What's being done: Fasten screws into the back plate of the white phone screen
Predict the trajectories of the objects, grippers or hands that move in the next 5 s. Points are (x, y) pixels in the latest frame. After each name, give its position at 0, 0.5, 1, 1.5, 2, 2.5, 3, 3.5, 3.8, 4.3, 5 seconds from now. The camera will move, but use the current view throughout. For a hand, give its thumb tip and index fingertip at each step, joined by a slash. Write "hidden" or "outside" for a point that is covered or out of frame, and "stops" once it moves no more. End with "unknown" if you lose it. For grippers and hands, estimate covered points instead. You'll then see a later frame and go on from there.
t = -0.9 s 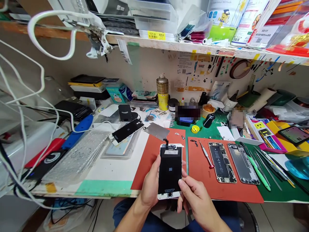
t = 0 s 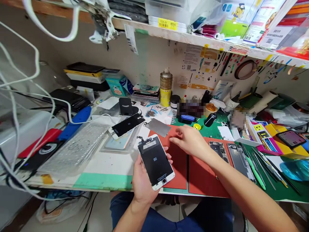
white phone screen: (156, 162) (154, 163) (160, 159) (164, 163) (165, 162) (165, 163) (165, 162) (165, 162) (165, 163) (165, 160) (165, 159)
silver metal back plate: (158, 127) (155, 126) (184, 130) (162, 167) (164, 165) (164, 165) (164, 165) (164, 164) (164, 164) (165, 161) (165, 159)
left hand: (143, 152)/(160, 146) (140, 153)/(159, 146) (145, 151)/(159, 142) (152, 153)/(169, 147) (160, 154)/(169, 148) (160, 154)/(168, 148) (160, 155)/(169, 148) (160, 154)/(168, 148) (160, 154)/(168, 148) (166, 152)/(165, 145) (170, 153)/(166, 144)
right hand: (172, 138)/(176, 138) (160, 136)/(169, 123) (192, 135)/(190, 138) (176, 171)/(172, 170) (176, 169)/(172, 169) (176, 169)/(175, 170) (175, 169)/(177, 172) (176, 166)/(180, 168) (173, 167)/(174, 170) (171, 175)/(171, 169) (178, 169)/(172, 169)

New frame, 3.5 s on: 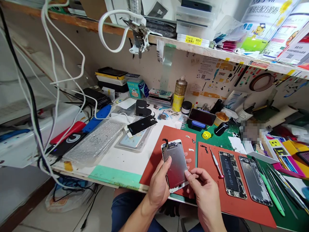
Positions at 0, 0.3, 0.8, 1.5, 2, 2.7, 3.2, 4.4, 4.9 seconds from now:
white phone screen: (175, 166) (175, 166) (175, 163) (175, 162) (174, 160) stops
silver metal back plate: (176, 167) (176, 167) (176, 163) (177, 162) (175, 160) stops
left hand: (172, 156)/(178, 152) (172, 156)/(178, 151) (178, 156)/(176, 149) (181, 157)/(177, 148) (179, 155)/(176, 147) stops
right hand: (186, 171)/(189, 174) (184, 171)/(182, 175) (181, 179)/(180, 174) (188, 175)/(181, 173) (177, 183)/(180, 173) (176, 181)/(180, 174) (176, 183)/(180, 175) stops

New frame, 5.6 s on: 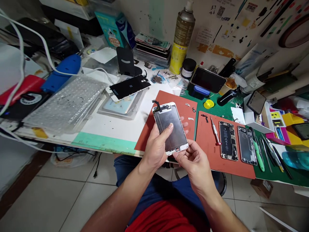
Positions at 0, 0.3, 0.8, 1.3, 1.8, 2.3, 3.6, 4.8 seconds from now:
white phone screen: (170, 128) (170, 128) (170, 128) (170, 129) (171, 128) (171, 127) (160, 125) (165, 124)
silver metal back plate: (171, 129) (170, 129) (171, 129) (171, 129) (171, 129) (171, 128) (160, 126) (166, 124)
silver screwdriver with red cap: (215, 131) (215, 131) (215, 131) (215, 131) (215, 131) (218, 130) (212, 125) (219, 107)
left hand: (174, 123)/(172, 114) (175, 123)/(173, 115) (175, 122)/(172, 115) (174, 123)/(172, 114) (179, 126)/(172, 115) (182, 125)/(172, 114) (170, 119)/(157, 109) (173, 120)/(155, 103)
right hand: (174, 152)/(178, 145) (173, 150)/(179, 147) (173, 149)/(179, 147) (176, 150)/(177, 145) (181, 143)/(176, 145) (221, 139)/(217, 139) (214, 129)/(211, 134) (229, 99)/(236, 91)

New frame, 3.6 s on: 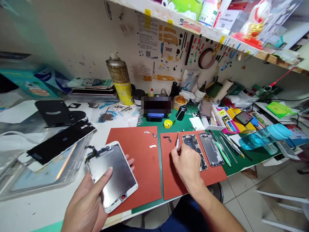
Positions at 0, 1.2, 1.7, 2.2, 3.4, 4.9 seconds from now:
white phone screen: (111, 177) (116, 172) (112, 176) hidden (117, 178) (121, 177)
silver metal back plate: (112, 177) (117, 173) (113, 177) hidden (117, 178) (121, 178)
silver screwdriver with red cap: (178, 143) (169, 130) (161, 136) (159, 137) (161, 151) (155, 162)
left hand: (117, 167)/(108, 154) (121, 167)/(102, 151) (118, 171)/(119, 166) unknown
right hand: (178, 148)/(178, 154) (169, 126)/(176, 114) (156, 134)/(165, 120) (155, 136)/(161, 123) (157, 145)/(167, 132) (154, 160)/(163, 147)

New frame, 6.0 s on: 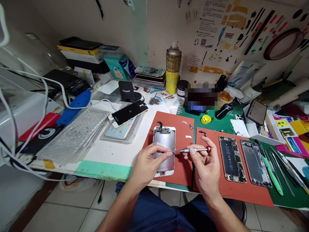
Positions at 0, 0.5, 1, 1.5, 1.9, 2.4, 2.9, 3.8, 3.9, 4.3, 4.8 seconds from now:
white phone screen: (164, 151) (163, 152) (160, 148) (157, 145) stops
silver metal back plate: (164, 152) (163, 153) (160, 148) (158, 146) stops
silver screwdriver with red cap: (192, 150) (192, 150) (200, 152) (197, 156) (195, 156) (194, 155) (194, 156) (194, 156) (194, 157) (195, 158) (195, 160)
left hand: (172, 152)/(169, 153) (172, 152)/(170, 152) (168, 151)/(164, 140) (166, 151)/(162, 143) (169, 160)/(160, 137) (169, 160)/(160, 138) (168, 160)/(160, 138) (169, 160)/(161, 138) (169, 161)/(161, 138) (170, 162)/(163, 140) (170, 162)/(163, 140)
right hand: (193, 149)/(202, 139) (194, 149)/(202, 138) (203, 149)/(212, 142) (200, 153)/(206, 144) (198, 154)/(204, 144) (197, 153)/(203, 144) (197, 153)/(203, 144) (196, 153)/(203, 144) (196, 154)/(203, 144) (199, 152)/(203, 149) (200, 152)/(202, 153)

